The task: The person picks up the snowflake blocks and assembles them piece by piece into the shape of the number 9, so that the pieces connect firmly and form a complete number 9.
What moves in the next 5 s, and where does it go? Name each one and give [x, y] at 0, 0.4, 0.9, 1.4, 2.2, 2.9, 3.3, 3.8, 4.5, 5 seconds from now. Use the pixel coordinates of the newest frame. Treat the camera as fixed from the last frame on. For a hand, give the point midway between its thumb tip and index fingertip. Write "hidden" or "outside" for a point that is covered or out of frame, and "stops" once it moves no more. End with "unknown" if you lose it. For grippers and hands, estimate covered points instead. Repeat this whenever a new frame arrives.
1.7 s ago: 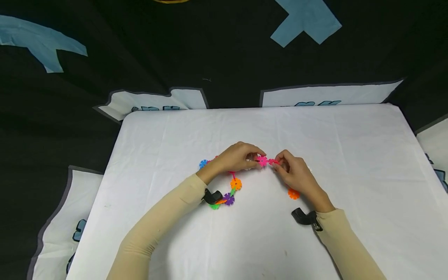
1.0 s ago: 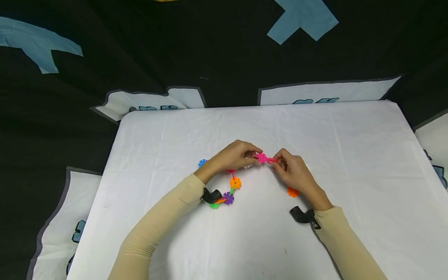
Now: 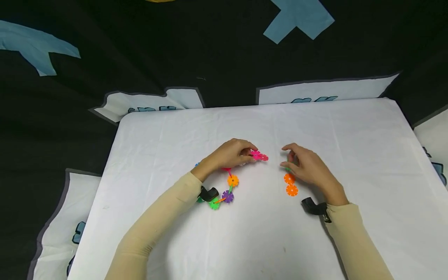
green snowflake block: [287, 169] [288, 164] [282, 161] [272, 163] [267, 162] [266, 163] [267, 162] [266, 159] stops
white snowflake block: hidden hidden hidden hidden hidden [304, 169] [298, 164] [276, 164] [274, 165] [271, 166]
left hand: [250, 157] [249, 156] [255, 160] [256, 161] [253, 160] [258, 161] [262, 164] [261, 161] [261, 161] [255, 158]
right hand: [275, 159] [282, 163] [278, 159] [268, 160] [265, 159] [296, 171] [289, 166] [271, 165] [268, 168] [277, 173]

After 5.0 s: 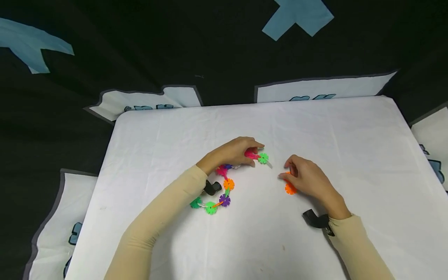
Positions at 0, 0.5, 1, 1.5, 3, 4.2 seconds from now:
orange snowflake block: [290, 189] [290, 189] [290, 187] [290, 186] [275, 169] [274, 167]
left hand: [254, 156] [247, 160] [245, 160] [249, 160] [262, 163] [261, 165]
right hand: [276, 171] [283, 182] [283, 187] [284, 187] [270, 168] [284, 173]

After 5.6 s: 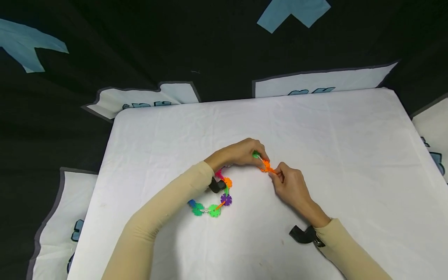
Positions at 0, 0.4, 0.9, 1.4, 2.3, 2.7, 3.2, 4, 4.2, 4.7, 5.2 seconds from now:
multicolored snowflake block chain: [219, 175] [218, 176] [217, 176] [218, 178] [211, 180] [218, 157] [220, 157] [235, 152] [239, 151] [246, 149] [246, 148]
red snowflake block: hidden hidden hidden hidden [241, 159] [254, 162] [254, 167] [266, 174] [268, 175] stops
green snowflake block: [256, 156] [255, 156] [254, 152] [254, 155] [249, 160] [259, 168] [259, 173] [268, 181] [269, 183] stops
white snowflake block: [261, 159] [260, 159] [260, 154] [260, 158] [255, 165] [260, 176] [258, 182] [265, 189] [265, 189] [264, 192] [263, 192]
orange snowflake block: [265, 166] [266, 164] [266, 159] [265, 163] [261, 170] [259, 184] [256, 190] [260, 196] stops
orange snowflake block: [272, 171] [274, 169] [275, 164] [274, 168] [268, 175] [258, 194] [254, 199] [255, 205] [253, 204] [251, 206] [250, 206]
left hand: [260, 166] [260, 166] [262, 162] [261, 165] [206, 170] [209, 151] [194, 144] [200, 142] [202, 146] [206, 142] [212, 149]
right hand: [266, 175] [268, 174] [269, 169] [267, 173] [259, 171] [257, 188] [255, 184] [284, 165] [271, 175] [266, 178] [269, 183]

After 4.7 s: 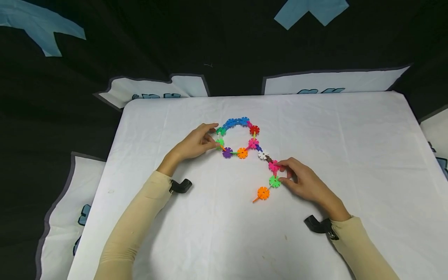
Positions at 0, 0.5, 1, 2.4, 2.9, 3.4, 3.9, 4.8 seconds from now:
multicolored snowflake block chain: [253, 144] [253, 143] [254, 143] [255, 141] [263, 141] [270, 142] [267, 141] [265, 141]
green snowflake block: [274, 181] [274, 182] [273, 181] [274, 179] [267, 184] [263, 183] stops
white snowflake block: [270, 187] [268, 188] [268, 187] [270, 186] [260, 187] [255, 184] stops
orange snowflake block: [263, 193] [263, 193] [262, 193] [264, 191] [252, 190] [248, 185] stops
orange snowflake block: [255, 200] [254, 200] [254, 200] [257, 199] [242, 193] [238, 185] stops
left hand: [214, 135] [220, 143] [217, 146] [219, 135] [231, 134] [238, 133] [236, 132] [233, 132]
right hand: [272, 173] [275, 179] [272, 181] [273, 178] [273, 171] [260, 174] [261, 172] [262, 169]

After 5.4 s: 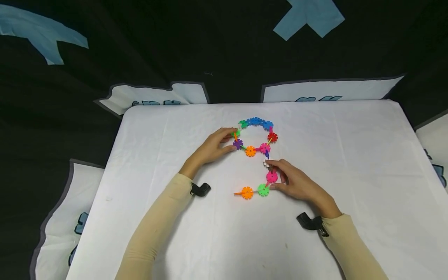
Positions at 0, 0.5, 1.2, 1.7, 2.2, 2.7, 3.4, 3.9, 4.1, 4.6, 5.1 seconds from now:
left hand: [231, 139] [244, 179] [256, 190] [254, 192] [256, 191] [256, 194] [256, 188] [257, 185] [258, 185] [249, 192] [237, 196]
right hand: [262, 176] [261, 176] [260, 180] [263, 176] [261, 177] [260, 177] [262, 175] [262, 175] [262, 174] [264, 174] [265, 163]

